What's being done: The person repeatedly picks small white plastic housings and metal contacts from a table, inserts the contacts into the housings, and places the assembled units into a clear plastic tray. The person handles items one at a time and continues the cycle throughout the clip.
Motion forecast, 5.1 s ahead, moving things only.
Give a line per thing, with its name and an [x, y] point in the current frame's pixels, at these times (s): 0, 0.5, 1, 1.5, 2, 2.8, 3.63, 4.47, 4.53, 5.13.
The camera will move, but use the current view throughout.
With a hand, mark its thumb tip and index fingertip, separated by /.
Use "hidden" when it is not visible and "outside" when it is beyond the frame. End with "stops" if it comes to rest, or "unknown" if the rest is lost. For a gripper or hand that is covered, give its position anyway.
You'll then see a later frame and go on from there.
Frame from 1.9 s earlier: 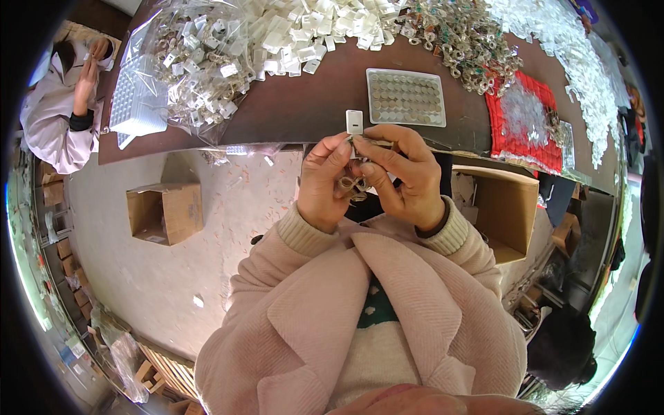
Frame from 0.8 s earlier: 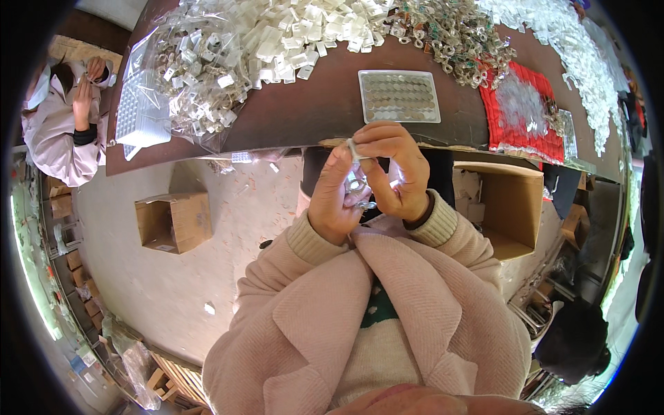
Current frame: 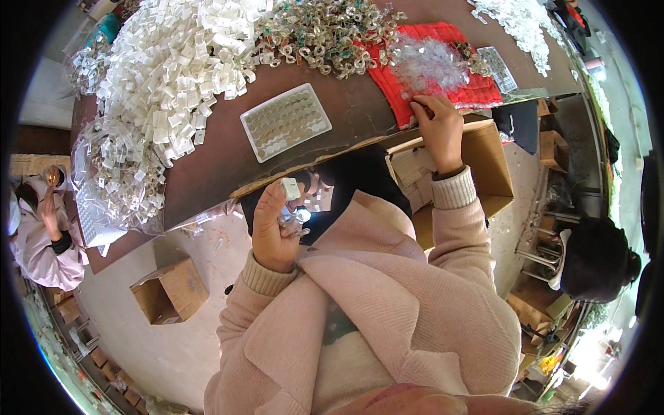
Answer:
white plastic battery housing: [290, 189] [286, 191] [269, 202] [269, 207] [272, 204] [257, 198] [249, 200] hidden hidden hidden
bunch of coiled LED wires: [295, 219] [292, 222] [278, 231] [276, 236] [274, 235] [264, 226] [268, 233] hidden hidden hidden
coiled LED wire with green contact board: hidden hidden hidden hidden hidden hidden [279, 178] [285, 162] [287, 159] [319, 131]
left hand: [274, 183]/[289, 180] [271, 195]/[282, 179] [255, 205]/[263, 192] [259, 206]/[261, 195] [266, 209]/[262, 197] [247, 189]/[256, 182] [262, 194]/[261, 185] [227, 119]/[221, 118] [225, 100]/[216, 101] [235, 133]/[232, 129]
right hand: [417, 103]/[419, 97] [377, 123]/[371, 119] [295, 192]/[267, 190] [294, 205]/[263, 194] [290, 199]/[284, 196] [370, 49]/[379, 40] [288, 181]/[276, 161] [296, 166]/[290, 156] [300, 162]/[296, 153] [322, 136]/[318, 123]

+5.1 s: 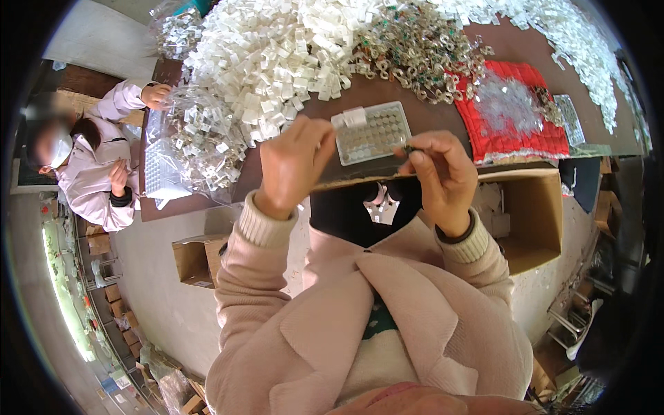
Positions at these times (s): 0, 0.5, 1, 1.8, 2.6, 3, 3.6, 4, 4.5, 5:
white plastic battery housing: [350, 118] [323, 190] [319, 199] [305, 198] [313, 189] [322, 182] [335, 174] [331, 174] stops
bunch of coiled LED wires: hidden [336, 239] [329, 241] [326, 229] [332, 236] [339, 224] [345, 220] [343, 220] [337, 218] [337, 226]
coiled LED wire with green contact board: [406, 150] [351, 193] [335, 210] [329, 210] [340, 227] [350, 204] [355, 201] [353, 201] [346, 198] [348, 208]
left hand: [326, 132]/[325, 128] [342, 205]/[333, 177] [335, 216]/[324, 198] [322, 211]/[304, 200] [314, 204]/[308, 198] [319, 193]/[317, 190] [328, 187]/[329, 181] [327, 187]/[324, 180] [320, 185]/[320, 181] [324, 191]/[325, 183]
right hand: [407, 156]/[406, 144] [358, 200]/[356, 184] [347, 207]/[336, 201] [336, 219]/[322, 204] [335, 212]/[333, 193] [392, 153]/[386, 145] [381, 147]/[376, 139] [370, 154]/[366, 145] [356, 158]/[348, 151] [346, 190]/[329, 176]

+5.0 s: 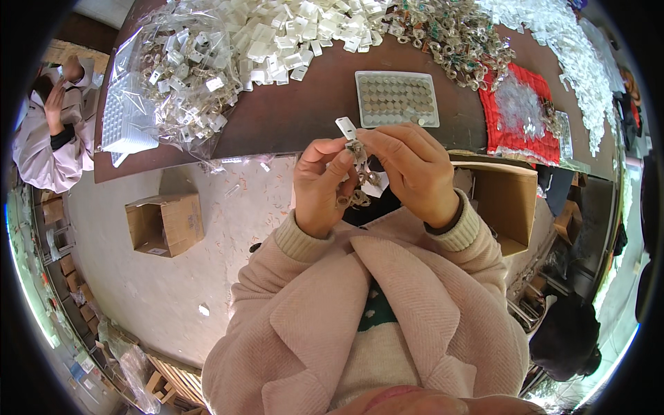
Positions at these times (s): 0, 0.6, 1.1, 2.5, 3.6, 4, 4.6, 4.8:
white plastic battery housing: [351, 136] [352, 134] [360, 132] [363, 149] [355, 157] [387, 169] [385, 163] [386, 163]
bunch of coiled LED wires: [354, 197] [361, 190] [364, 190] [364, 204] [364, 209] [383, 214] stops
left hand: [342, 155]/[343, 145] [344, 145]/[346, 141] [350, 145]/[352, 138] [346, 160]/[356, 150] [339, 155]/[352, 156] [374, 161]/[381, 159] stops
right hand: [376, 158]/[364, 138] [412, 119]/[413, 109] [397, 126]/[399, 117] [368, 138]/[359, 131] [367, 172]/[364, 158] [444, 164]/[446, 150] [498, 133]/[499, 131] [500, 140]/[501, 134]

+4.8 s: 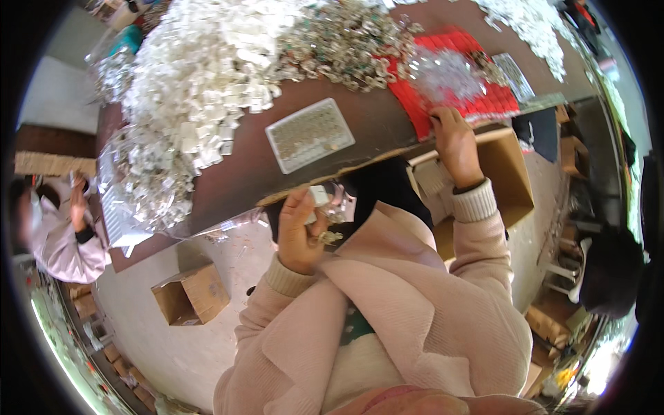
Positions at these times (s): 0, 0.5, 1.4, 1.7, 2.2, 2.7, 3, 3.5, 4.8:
white plastic battery housing: [319, 195] [323, 194] [315, 198] [314, 199] [312, 200] [299, 218] [301, 221] [308, 220] hidden
bunch of coiled LED wires: [328, 237] [333, 231] [328, 238] [325, 239] [324, 241] [309, 255] [308, 251] [311, 249] hidden
left hand: [305, 196]/[315, 191] [313, 193]/[317, 191] [303, 199]/[313, 193] [300, 200]/[310, 192] [298, 205]/[305, 190] [289, 219]/[292, 208] [295, 221]/[292, 208] [303, 220]/[301, 210] [256, 127]/[256, 121]
right hand: [437, 120]/[434, 114] [441, 100]/[444, 98] [440, 94]/[439, 88] [442, 95]/[439, 90] [390, 140]/[378, 123] [315, 211]/[303, 200] [314, 216]/[298, 207] [320, 213]/[316, 211] [334, 162]/[329, 146]

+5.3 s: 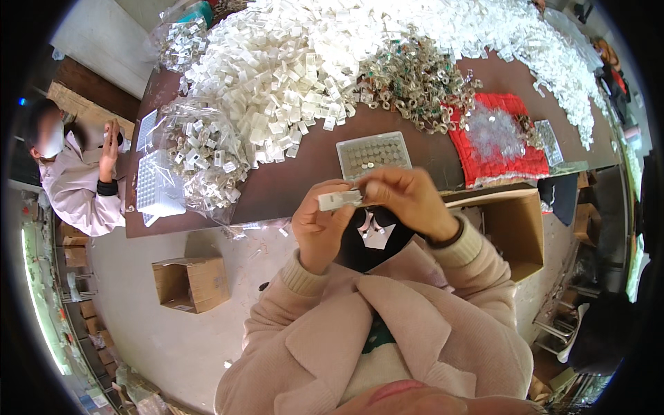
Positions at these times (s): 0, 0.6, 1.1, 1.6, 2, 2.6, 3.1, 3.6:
white plastic battery housing: [339, 200] [322, 196] [320, 201] [315, 200] [333, 220] [337, 236] [325, 223] [321, 219]
coiled LED wire with green contact board: hidden hidden hidden [360, 79] [354, 212] [362, 236] [357, 242] [355, 254]
left hand: [350, 206]/[341, 185] [329, 203]/[327, 186] [327, 207]/[326, 192] [325, 206]/[323, 190] [341, 234]/[343, 209] [349, 242]/[342, 220] [339, 231]/[327, 211] [331, 235]/[316, 228]
right hand: [371, 180]/[364, 170] [373, 82]/[371, 78] [351, 99]/[348, 93] [363, 87]/[356, 74] [366, 205]/[349, 193] [365, 219]/[358, 212] [355, 224]/[354, 219] [348, 238]/[342, 229]

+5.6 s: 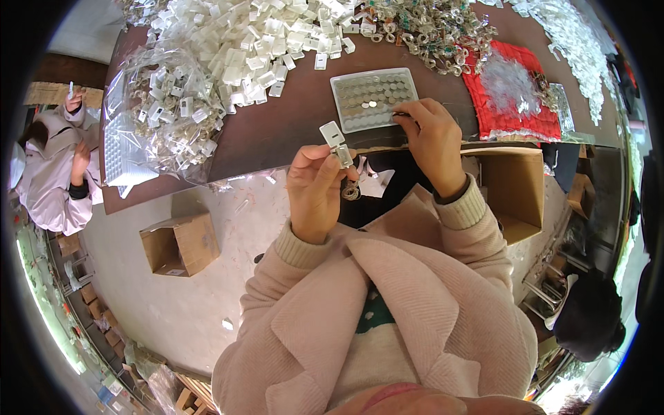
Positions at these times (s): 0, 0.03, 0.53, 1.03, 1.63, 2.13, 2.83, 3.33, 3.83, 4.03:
white plastic battery housing: [337, 143] [338, 143] [341, 141] [345, 147] [323, 141] [327, 146] [339, 160] [338, 169] [337, 167] [365, 168]
coiled LED wire with green contact board: [350, 190] [350, 190] [355, 189] [348, 201] [333, 187] [334, 198] [331, 216] [344, 210] [344, 208] [370, 203]
left hand: [327, 159]/[327, 150] [328, 158]/[329, 150] [332, 160]/[332, 149] [335, 167]/[335, 157] [313, 153]/[312, 149] [315, 160]/[317, 157] [324, 174]/[330, 164] [311, 169]/[330, 155] [322, 168]/[338, 156] [346, 161]/[358, 159]
right hand: [402, 118]/[401, 110] [402, 118]/[401, 110] [363, 159]/[357, 151] [362, 163]/[351, 153] [359, 115]/[349, 106] [345, 155]/[339, 149] [352, 153]/[348, 137] [350, 185]/[343, 176] [354, 183]/[349, 169] [397, 177]/[394, 156]

